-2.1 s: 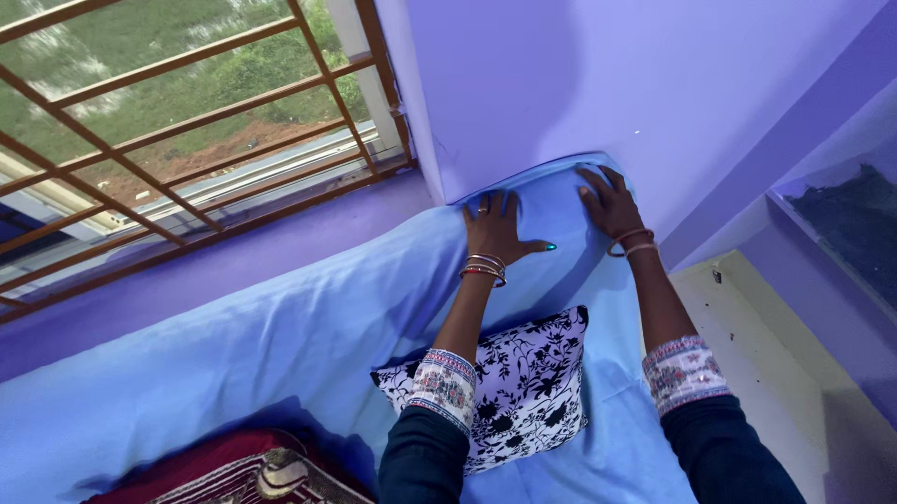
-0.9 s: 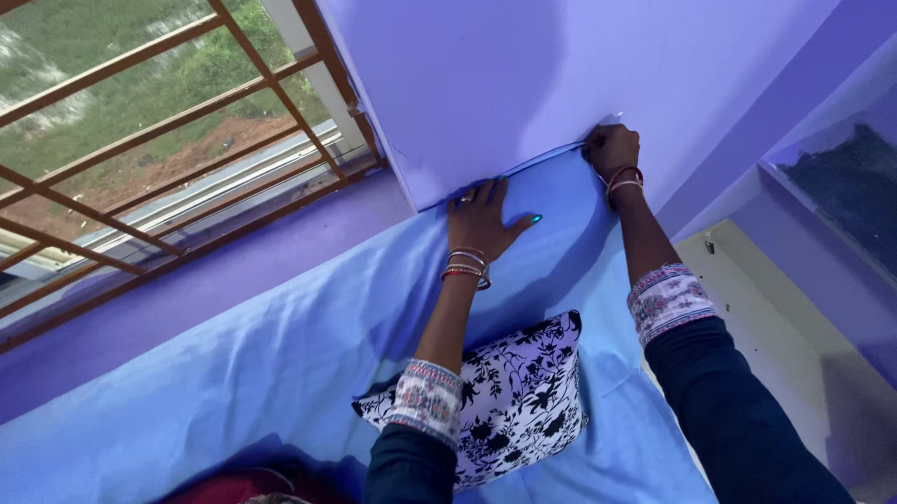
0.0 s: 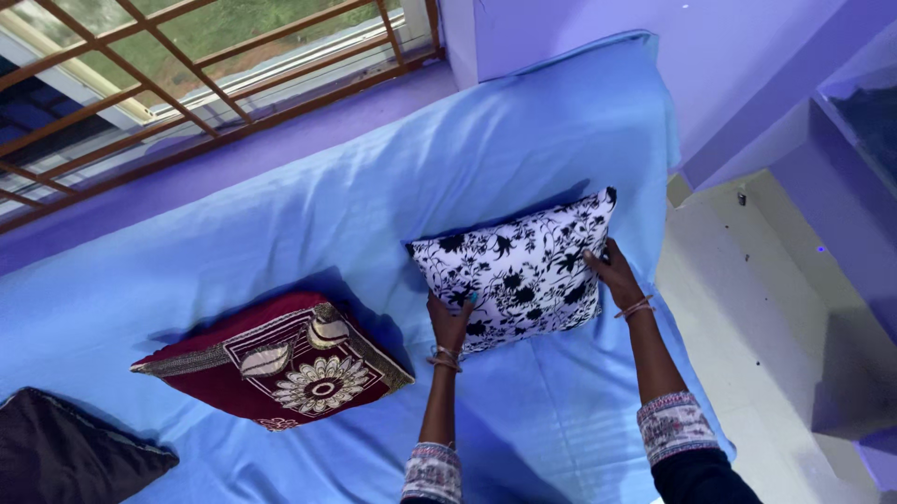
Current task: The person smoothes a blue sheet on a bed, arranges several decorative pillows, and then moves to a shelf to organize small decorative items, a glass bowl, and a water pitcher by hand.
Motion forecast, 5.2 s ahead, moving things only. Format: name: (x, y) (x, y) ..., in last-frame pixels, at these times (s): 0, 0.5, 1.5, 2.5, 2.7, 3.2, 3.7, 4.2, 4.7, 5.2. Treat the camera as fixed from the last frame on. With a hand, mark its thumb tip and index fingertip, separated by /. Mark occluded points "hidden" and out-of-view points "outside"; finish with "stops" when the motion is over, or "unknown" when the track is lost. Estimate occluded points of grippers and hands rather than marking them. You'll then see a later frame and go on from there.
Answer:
black and white floral pillow: (519, 273) (529, 263) stops
maroon pillow with gold flower: (280, 364) (280, 364) (330, 328) (341, 332) (337, 331) (346, 317) (345, 323) (360, 319) stops
left hand: (475, 301)/(432, 285) (479, 295)/(443, 271) (343, 392)/(301, 400) (257, 378)/(194, 369) (256, 376)/(193, 371) (285, 385)/(270, 380) (288, 383)/(271, 382) (205, 434)/(195, 429) outside (100, 487)/(96, 486)
right hand: (588, 253)/(594, 236) (596, 248)/(605, 229) (395, 343)/(405, 305) (346, 358)/(362, 314) (345, 359)/(358, 318) (311, 327)/(310, 288) (326, 323)/(324, 283) (230, 364)/(220, 345) (238, 481)/(226, 463) (172, 433)/(171, 420)

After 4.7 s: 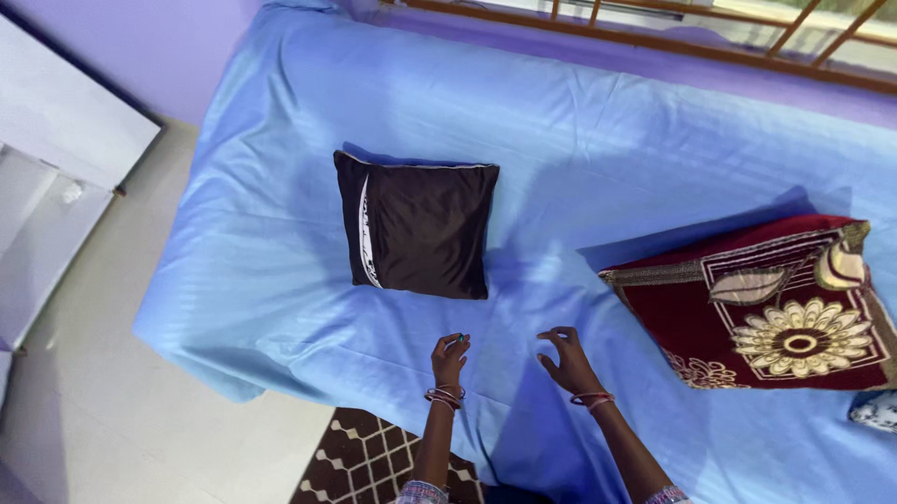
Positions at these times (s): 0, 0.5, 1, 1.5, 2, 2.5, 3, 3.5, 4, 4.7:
dark brown pillow with leaf design: (418, 227) (418, 227) (385, 202) (365, 239) (364, 251) (409, 229) (381, 197) (379, 195) (369, 191) (354, 175)
left hand: (462, 332)/(459, 329) (424, 266)/(420, 262) (358, 173)/(336, 173) (358, 238)/(328, 245) (378, 277)/(358, 271) (359, 170)/(352, 144) (355, 124)/(350, 126) (373, 133)/(364, 113) (362, 124)/(353, 103) (356, 159)/(332, 120)
right hand: (538, 353)/(539, 331) (506, 271)/(506, 260) (416, 181)/(416, 155) (416, 263)/(418, 242) (467, 242)/(470, 177) (512, 242)/(525, 220) (464, 248)/(472, 241) (441, 255)/(453, 248) (433, 257)/(456, 247) (448, 269)/(478, 259)

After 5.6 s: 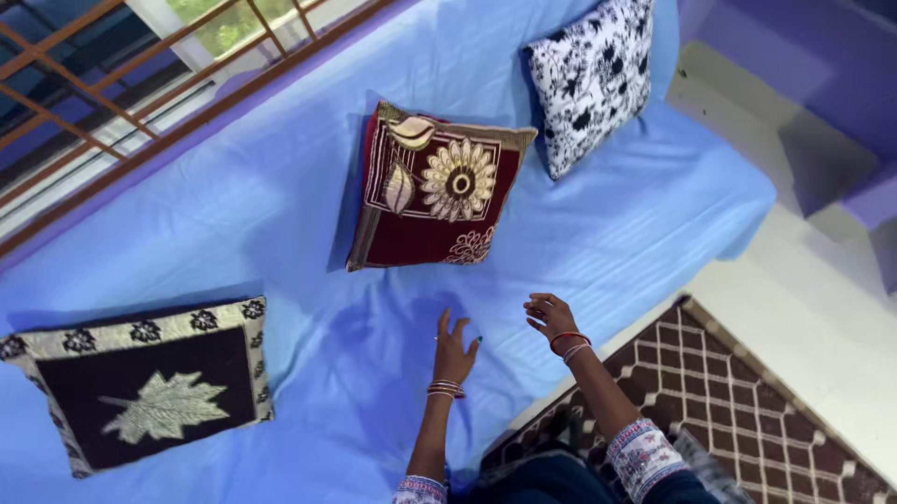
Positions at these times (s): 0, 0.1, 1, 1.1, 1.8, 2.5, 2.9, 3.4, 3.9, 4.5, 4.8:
maroon pillow with gold flower: (437, 189) (437, 189) (437, 189) (437, 189) (437, 189) (437, 189) (437, 189) (470, 169) (468, 192) (455, 184) (436, 200)
dark brown pillow with leaf design: (151, 388) (151, 388) (201, 341) (217, 331) (223, 361) (237, 372) (200, 391) (173, 402) stops
left hand: (476, 341)/(466, 319) (495, 342)/(485, 322) (243, 363)/(166, 370) (205, 374)/(109, 379) (154, 441)/(62, 435) (155, 446)/(65, 435) (131, 411)/(58, 421) (420, 246)/(404, 218) (438, 213)/(388, 179) (417, 205)/(370, 166) (403, 211)/(365, 169)
right hand: (530, 299)/(527, 294) (547, 294)/(542, 290) (341, 331)/(342, 315) (326, 331)/(337, 302) (287, 355)/(288, 324) (284, 370)/(293, 335) (311, 347)/(325, 313) (459, 210)/(463, 191) (539, 178)/(564, 163) (517, 187)/(523, 175) (495, 208)/(500, 200)

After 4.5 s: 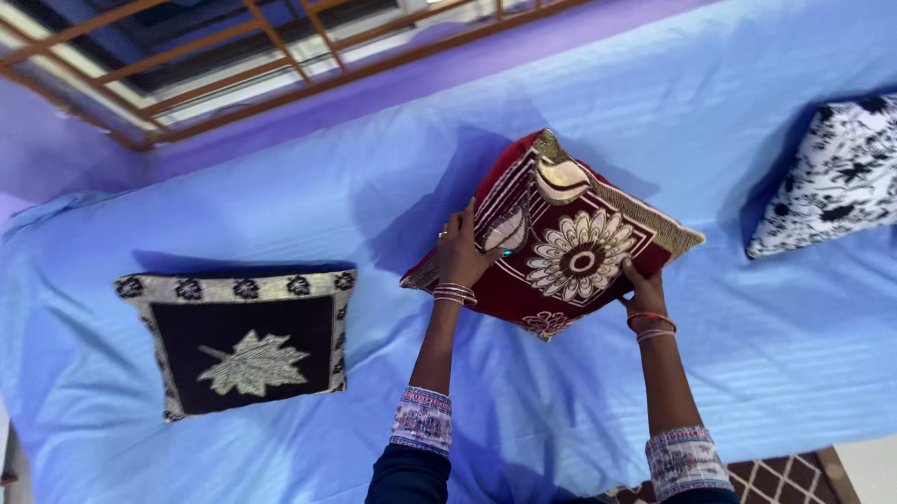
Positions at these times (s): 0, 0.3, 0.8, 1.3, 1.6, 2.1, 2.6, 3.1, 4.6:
black and white floral pillow: (837, 175) (837, 175) (837, 175) (837, 175) (837, 175) (837, 175) (837, 175) (848, 186) (823, 187)
maroon pillow with gold flower: (554, 238) (527, 245) (523, 249) (520, 257) (517, 259) (514, 255) (542, 248) stops
left hand: (503, 252)/(468, 198) (487, 249)/(463, 195) (479, 254)/(453, 206) (481, 261)/(454, 219) (499, 268)/(481, 218) (515, 279)/(495, 229) (714, 230)/(691, 181) (798, 192)/(759, 147) (796, 198)/(764, 157)
right hand: (624, 260)/(637, 246) (590, 270)/(598, 259) (583, 271)/(591, 260) (575, 265)/(626, 240) (517, 247)/(517, 195) (519, 244)/(502, 201) (733, 186)/(755, 134) (842, 185)/(841, 116) (864, 151)/(877, 97)

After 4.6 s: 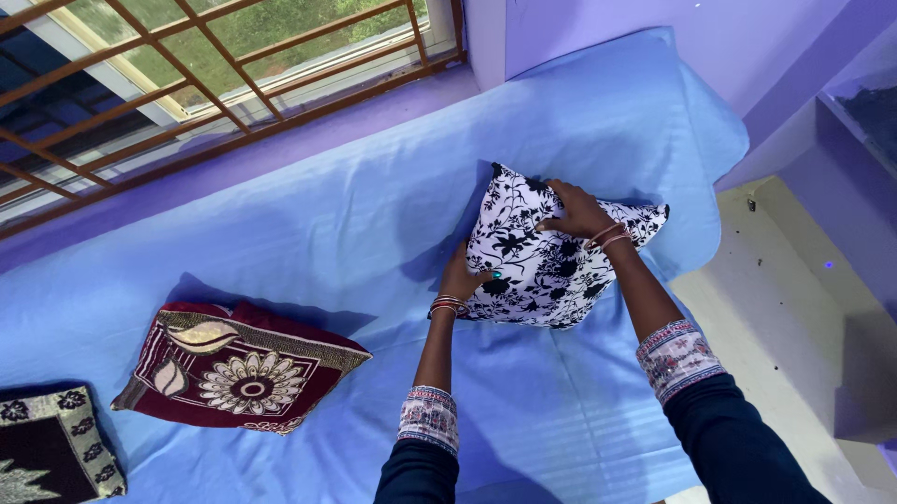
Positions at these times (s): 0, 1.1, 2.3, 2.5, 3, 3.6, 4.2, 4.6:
black and white floral pillow: (547, 255) (540, 256) (528, 250) (527, 248) (549, 245) (568, 236) (592, 240) (592, 240)
left hand: (496, 276)/(470, 239) (514, 287)/(499, 248) (527, 292)/(514, 248) (535, 293)/(510, 252) (570, 307)/(541, 258) (599, 291)/(565, 249) (613, 276)/(573, 249) (886, 212)/(868, 173)
right hand: (539, 231)/(547, 182) (527, 251)/(540, 208) (542, 296)/(541, 251) (556, 301)/(550, 256) (595, 283)/(583, 240) (594, 258)/(589, 208) (665, 247)/(673, 187) outside

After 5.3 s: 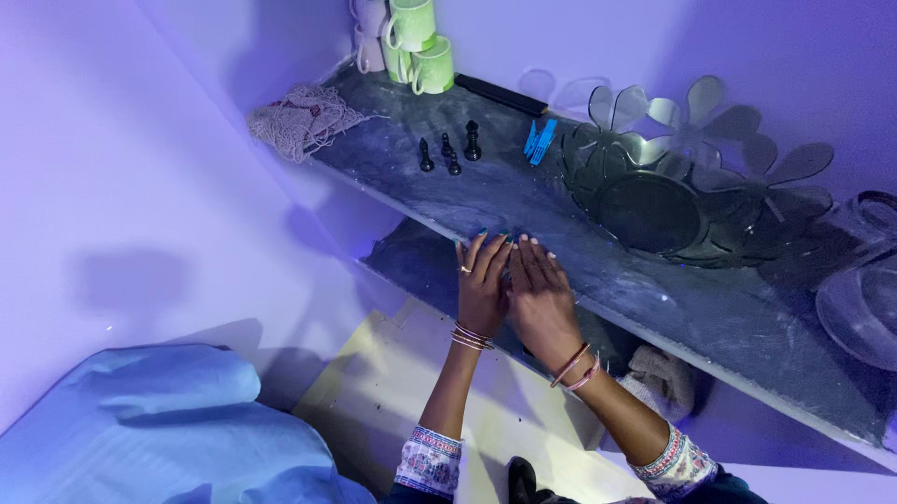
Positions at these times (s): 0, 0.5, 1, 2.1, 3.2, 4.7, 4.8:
flower-shaped glass bowl: (666, 189) (666, 189) (666, 189) (705, 182) (652, 153) (656, 163) (656, 163)
left hand: (508, 274)/(510, 242) (504, 273)/(502, 245) (510, 265)/(508, 241) (634, 213)/(620, 169) (595, 205)/(569, 140) (806, 315)/(790, 235) (810, 309)/(791, 236)
right hand: (510, 287)/(517, 248) (503, 293)/(508, 250) (510, 279)/(520, 236) (688, 247)/(818, 217) (649, 228)/(779, 188) (809, 271)/outside (806, 273)/outside

